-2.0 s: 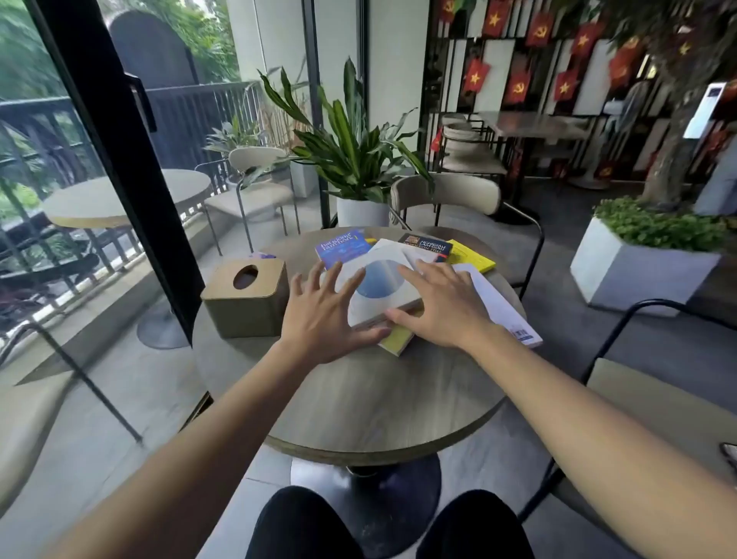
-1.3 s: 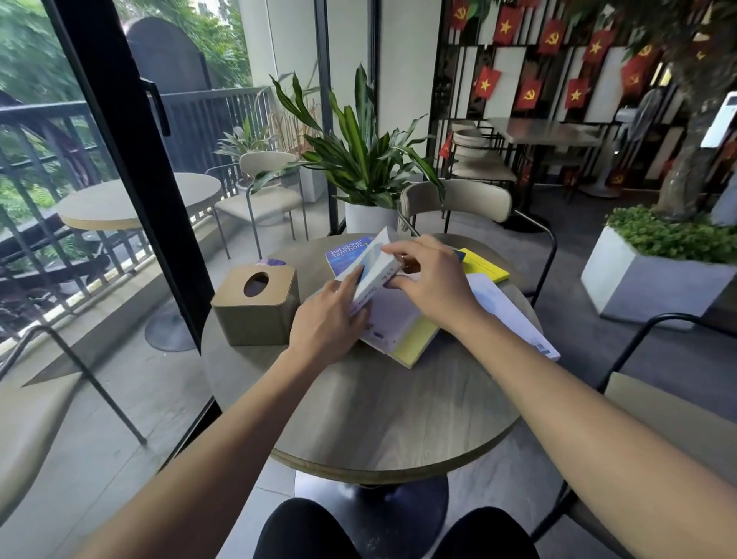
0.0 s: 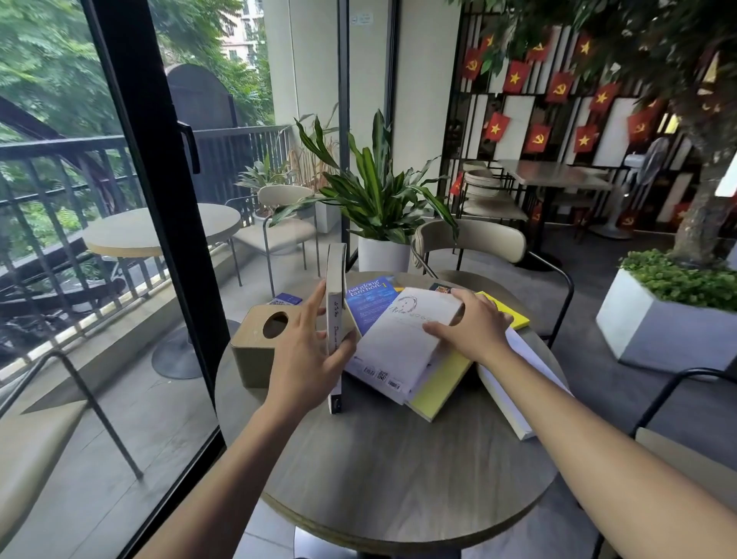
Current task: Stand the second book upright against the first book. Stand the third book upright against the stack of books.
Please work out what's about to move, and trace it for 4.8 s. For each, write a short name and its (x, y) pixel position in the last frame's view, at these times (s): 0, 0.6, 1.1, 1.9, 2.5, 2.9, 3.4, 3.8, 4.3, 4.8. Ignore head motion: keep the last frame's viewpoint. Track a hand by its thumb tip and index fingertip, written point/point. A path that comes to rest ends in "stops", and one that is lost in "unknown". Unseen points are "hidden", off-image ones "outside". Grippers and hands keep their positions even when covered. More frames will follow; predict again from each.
white book with blue circle: (335, 323) (338, 324) (335, 322) (335, 324) (344, 322) stops
white book with sketch: (400, 340) (384, 337) (364, 325) (349, 325) (356, 323) (358, 323) (360, 325) (359, 326) (368, 323) (361, 325)
white book with yellow stripe: (435, 378) (435, 378) (435, 378) (435, 378) (425, 358) (419, 356) (394, 339) (376, 340) (382, 338) (373, 336)
left hand: (355, 332)/(323, 286) (353, 347)/(328, 292) (351, 349)/(327, 293) (370, 361)/(330, 292) (367, 365)/(337, 297) (372, 362)/(339, 294) (367, 365)/(337, 295) (370, 365)/(335, 292) (390, 377)/(343, 295) (381, 376)/(338, 297)
right hand: (422, 323)/(448, 291) (399, 313)/(406, 273) (365, 317)/(365, 260) (355, 339)/(357, 269) (449, 346)/(473, 327) (439, 342)/(456, 329) (395, 314)/(407, 291) (371, 294)/(370, 273) (376, 362)/(375, 294) (370, 364)/(368, 287)

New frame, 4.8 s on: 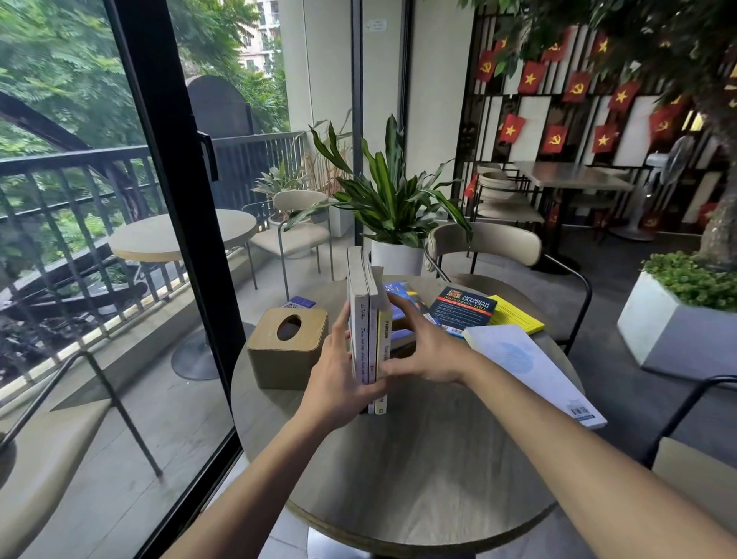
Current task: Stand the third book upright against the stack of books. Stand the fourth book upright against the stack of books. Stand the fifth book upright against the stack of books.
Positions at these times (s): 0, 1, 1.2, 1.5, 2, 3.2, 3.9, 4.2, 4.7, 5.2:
blue book: (400, 311) (405, 298) (406, 288) (412, 274) (433, 310) (417, 333) (423, 339) (427, 344) (424, 348) (416, 343)
white book with pale blue patch: (531, 372) (531, 372) (531, 372) (531, 372) (531, 372) (531, 372) (531, 372) (564, 392) (554, 395) (526, 359)
left hand: (392, 380)/(349, 301) (392, 382)/(348, 307) (392, 382)/(349, 308) (394, 382)/(346, 304) (395, 382)/(349, 302) (412, 377)/(356, 307) stops
right hand: (381, 367)/(379, 291) (391, 311)/(413, 287) (401, 298)/(412, 282) (419, 278)/(426, 268) (434, 327)/(446, 303) (396, 353)/(397, 293) (455, 356)/(467, 304) (477, 360)/(513, 330) (481, 365)/(535, 336) (473, 300)/(494, 286)

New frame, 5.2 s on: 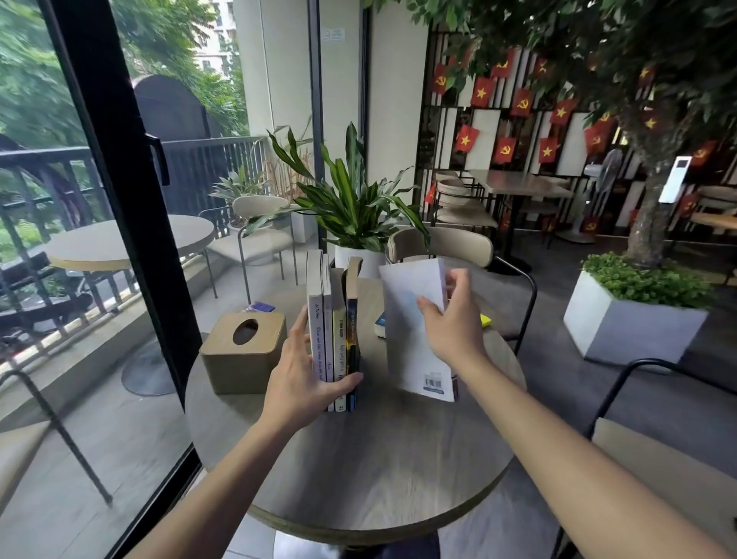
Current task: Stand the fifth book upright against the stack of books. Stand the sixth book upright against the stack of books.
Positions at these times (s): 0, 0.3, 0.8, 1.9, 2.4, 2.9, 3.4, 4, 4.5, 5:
white book with pale blue patch: (417, 330) (378, 339) (364, 338) (364, 330) (365, 330) (366, 330) (369, 329) (370, 332) (367, 331) (356, 329)
thick dark book with red band: (381, 322) (381, 322) (381, 322) (381, 322) (412, 308) (409, 310) (409, 312) (392, 337) (383, 341) (371, 336)
right hand: (422, 297)/(441, 284) (373, 318)/(379, 291) (342, 345)/(353, 296) (400, 330)/(418, 293) (394, 300)/(425, 289) (395, 303)/(431, 282) (397, 298)/(419, 270) (370, 298)/(383, 305) (370, 302)/(370, 314) (380, 301)/(378, 321)

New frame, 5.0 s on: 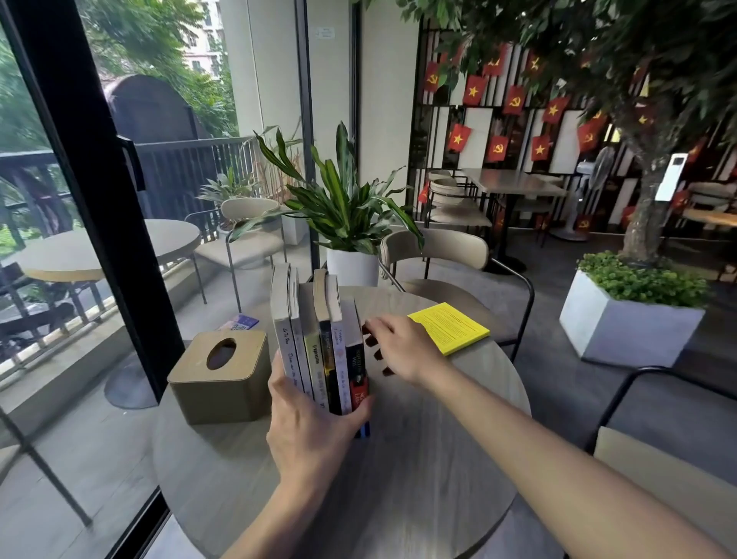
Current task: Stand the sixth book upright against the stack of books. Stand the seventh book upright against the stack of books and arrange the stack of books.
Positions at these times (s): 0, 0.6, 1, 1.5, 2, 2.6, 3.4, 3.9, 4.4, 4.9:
white book with blue circle: (286, 343) (288, 343) (288, 341) (291, 342) (294, 345) (297, 348) (270, 332) (261, 332) stops
white book with sketch: (299, 345) (302, 344) (301, 342) (305, 343) (307, 345) (310, 349) (282, 333) (272, 333) stops
white book with yellow stripe: (313, 356) (317, 356) (316, 356) (319, 356) (320, 357) (322, 359) (292, 342) (284, 342) stops
blue book: (327, 352) (330, 349) (330, 349) (333, 351) (334, 352) (336, 355) (306, 338) (296, 337) stops
white book with pale blue patch: (341, 352) (342, 350) (342, 350) (345, 352) (346, 353) (348, 354) (317, 338) (307, 337) stops
thick dark book with red band: (356, 367) (359, 362) (358, 364) (360, 362) (361, 364) (362, 366) (331, 348) (322, 347) stops
yellow book: (446, 328) (429, 333) (430, 334) (440, 316) (383, 354) (373, 354) (340, 337) (330, 334) stops
left hand: (373, 397)/(286, 359) (374, 400)/(294, 359) (372, 400)/(289, 355) (373, 399)/(292, 358) (373, 397)/(292, 357) (333, 395)/(291, 337) (303, 377)/(268, 321) (294, 375)/(264, 328) (294, 375)/(267, 328) (299, 374)/(277, 330)
right hand: (368, 318)/(367, 339) (420, 339)/(455, 312) (420, 344)/(474, 320) (447, 303)/(489, 273) (381, 314)/(390, 327) (354, 429)/(360, 346) (317, 410)/(329, 327) (298, 407)/(319, 333) (299, 406)/(319, 337) (300, 409)/(327, 326)

